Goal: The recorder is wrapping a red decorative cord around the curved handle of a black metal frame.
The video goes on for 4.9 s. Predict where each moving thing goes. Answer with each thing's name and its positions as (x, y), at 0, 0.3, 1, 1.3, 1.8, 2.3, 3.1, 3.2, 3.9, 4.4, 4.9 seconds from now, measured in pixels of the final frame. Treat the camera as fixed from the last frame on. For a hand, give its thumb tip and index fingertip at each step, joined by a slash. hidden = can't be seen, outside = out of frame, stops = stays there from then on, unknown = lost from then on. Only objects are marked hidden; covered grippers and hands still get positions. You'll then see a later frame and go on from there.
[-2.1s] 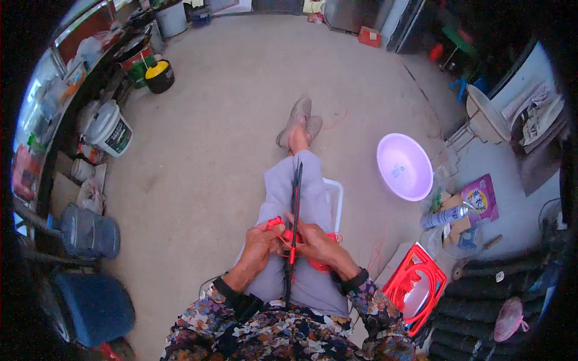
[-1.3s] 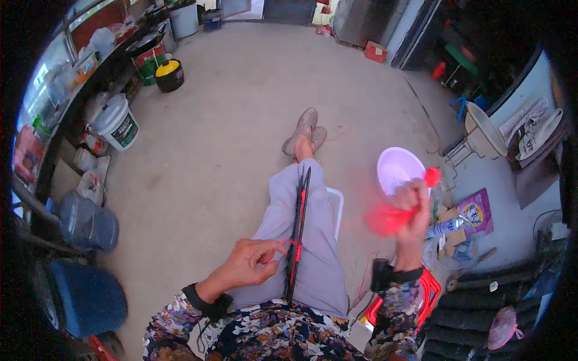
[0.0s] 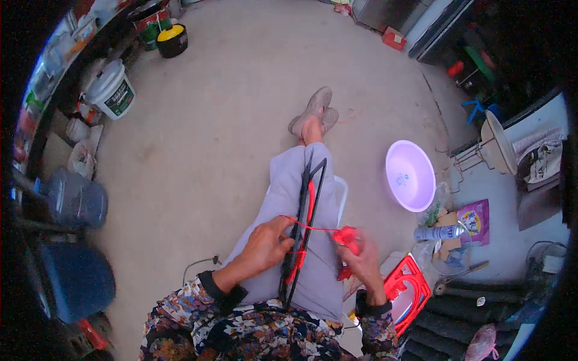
black metal frame with red-wrapped handle: (303, 231) (305, 228) (305, 227) (305, 229) (299, 240) (303, 234) (307, 231) (308, 231) (310, 234) (316, 235) (315, 235)
bundle of red cord: (347, 245) (360, 256) (307, 236) (306, 238) (310, 239) (427, 272) (343, 269) (344, 272) (341, 267) (344, 263) (340, 269)
left hand: (288, 240)/(292, 221) (291, 239)/(296, 220) (299, 239)/(305, 222) (294, 240)/(299, 229) (305, 250)/(311, 223) (289, 253)/(292, 249) (305, 243)/(317, 246) (305, 244)/(316, 246) (309, 247)/(322, 245) (316, 248)/(329, 247) (312, 253)/(323, 250)
right hand: (341, 246)/(348, 236) (354, 260)/(355, 252) (310, 250)/(310, 239) (319, 244)/(317, 234) (319, 244)/(323, 229) (418, 265)/(419, 265) (330, 264)/(338, 272) (332, 265)/(339, 274) (337, 256)/(335, 263) (332, 254)/(336, 257) (325, 261)/(330, 266)

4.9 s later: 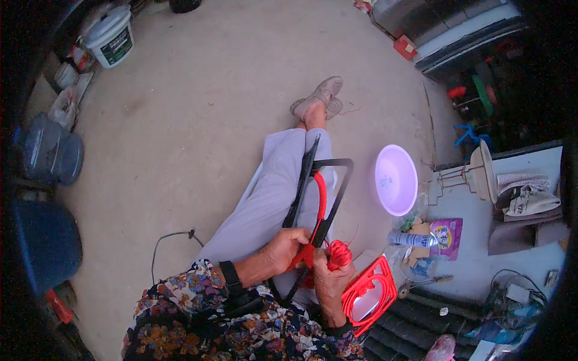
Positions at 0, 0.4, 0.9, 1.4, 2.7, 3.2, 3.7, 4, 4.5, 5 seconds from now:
black metal frame with red-wrapped handle: (311, 224) (307, 222) (298, 220) (298, 220) (298, 220) (298, 220) (298, 220) (299, 219) stops
bundle of red cord: (332, 262) (326, 259) (377, 255) (378, 252) (247, 205) (279, 219) (308, 234) (378, 278) (342, 285) (346, 274)
left hand: (304, 241)/(315, 239) (299, 239)/(309, 236) (281, 214)/(286, 202) (358, 282)/(367, 255) (254, 216)/(265, 213) (287, 229)/(291, 218) (288, 226)/(296, 216) (292, 236)/(297, 231) (302, 243)/(308, 230) (303, 245)/(311, 236)
right hand: (319, 251)/(322, 257) (314, 249)/(317, 257) (369, 239)/(369, 233) (363, 268)/(376, 208) (334, 228)/(327, 221) (305, 235)/(313, 218) (325, 247)/(332, 234) (420, 275)/(408, 270) (334, 278)/(340, 258) (344, 258)/(342, 269)

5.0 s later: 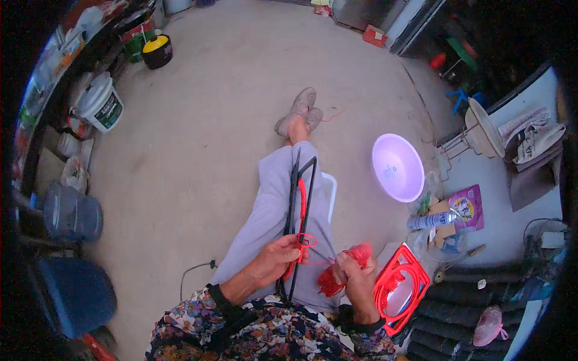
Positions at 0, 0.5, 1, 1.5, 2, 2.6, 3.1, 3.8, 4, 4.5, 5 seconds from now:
bundle of red cord: (347, 268) (323, 267) (325, 279) (310, 274) (380, 250) (385, 245) (323, 255) (295, 233) (279, 231) (346, 242) (389, 276)
left hand: (299, 249)/(309, 240) (301, 251)/(308, 239) (305, 252)/(309, 238) (296, 248)/(296, 229) (276, 233)/(282, 239) (256, 222)/(265, 230) (244, 216)/(253, 226) (264, 225)/(262, 226) (253, 226)/(250, 228) (258, 230)/(258, 233) (283, 235)/(292, 234)
right hand: (341, 253)/(342, 264) (311, 255)/(315, 264) (316, 267)/(324, 273) (287, 282)/(295, 280) (411, 232)/(396, 240) (404, 233)/(397, 239) (314, 263)/(313, 252) (287, 240)/(285, 229) (295, 239)/(299, 225) (370, 233)/(362, 239) (386, 267)/(388, 265)

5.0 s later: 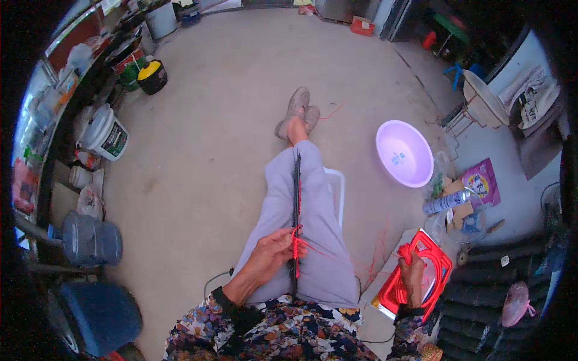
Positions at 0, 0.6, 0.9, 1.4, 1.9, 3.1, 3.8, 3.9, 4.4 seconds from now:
bundle of red cord: (406, 264) (333, 260) (338, 266) (351, 275) (355, 271) (334, 259) (344, 261) (349, 259) (359, 233)
left hand: (288, 235)/(298, 233) (289, 233)/(304, 231) (291, 235)/(301, 237) (297, 235)/(307, 235) (302, 232)/(311, 234) (312, 238)/(320, 242) (292, 239)/(299, 235) (286, 235)/(291, 228) (275, 231)/(277, 221)
right hand: (401, 255)/(403, 252) (323, 257)/(329, 265) (331, 260)/(342, 267) (349, 264)/(359, 271) (351, 254)/(358, 261) (324, 251)/(327, 252) (333, 258)/(334, 262) (341, 253)/(342, 257) (348, 232)/(360, 211)

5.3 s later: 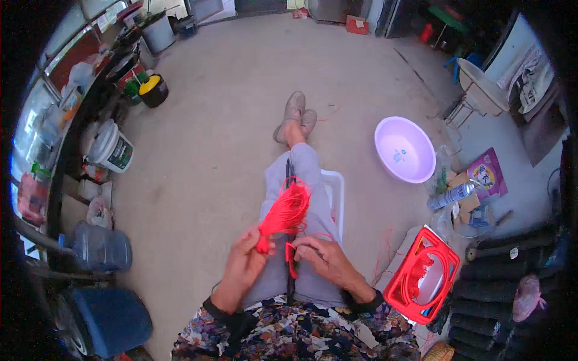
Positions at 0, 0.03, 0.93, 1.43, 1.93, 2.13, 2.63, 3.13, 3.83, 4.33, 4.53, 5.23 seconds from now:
black metal frame with red-wrapped handle: (290, 230) (290, 230) (290, 230) (290, 230) (290, 230) (290, 230) (292, 226) (301, 228) stops
bundle of red cord: (284, 214) (281, 215) (299, 220) (285, 198) (279, 214) (282, 223) (317, 216) (363, 203) (376, 259) (397, 268) (345, 253) (295, 290)
left hand: (256, 229)/(266, 226) (252, 227)/(262, 224) (297, 222)/(294, 209) (270, 228)/(270, 217) (287, 238)/(294, 227) (287, 238)/(294, 228) (296, 242)/(307, 237) (314, 248)/(323, 240) (311, 253)/(321, 244) (308, 252)/(318, 243) (306, 249)/(316, 241) (308, 248)/(318, 233)
right hand: (303, 249)/(299, 244) (303, 251)/(298, 247) (307, 264)/(303, 259) (310, 243)/(299, 243) (297, 243)/(296, 226) (298, 239)/(299, 226) (331, 218)/(333, 211) (397, 191)/(385, 184) (365, 265)/(365, 244) (385, 268)/(386, 258) (333, 252)/(335, 257) (278, 300)/(286, 293)

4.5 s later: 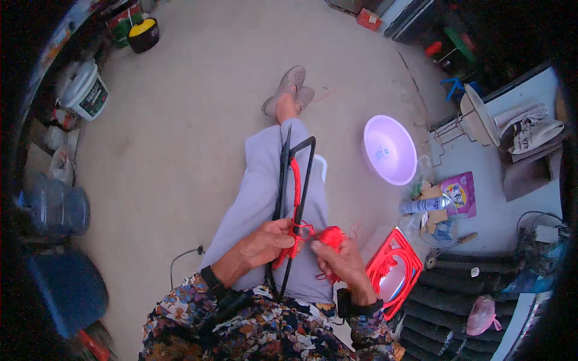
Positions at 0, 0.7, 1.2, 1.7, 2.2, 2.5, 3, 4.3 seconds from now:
black metal frame with red-wrapped handle: (292, 215) (291, 215) (286, 216) (280, 215) stops
bundle of red cord: (331, 247) (285, 287) (332, 287) (345, 265) (291, 251) (299, 219) (269, 210) (301, 236)
left hand: (294, 239)/(303, 230) (295, 238)/(305, 221) (279, 224)/(290, 226) (284, 233)/(285, 223) (254, 204)/(257, 211) (268, 213)/(264, 215) (260, 212)/(254, 214) (274, 221)/(282, 220)
right hand: (320, 245)/(319, 249) (266, 298)/(274, 289) (304, 297)/(313, 297) (311, 276)/(325, 271) (295, 255)/(298, 242) (277, 228)/(277, 214) (269, 225)/(275, 209) (291, 244)/(293, 245)

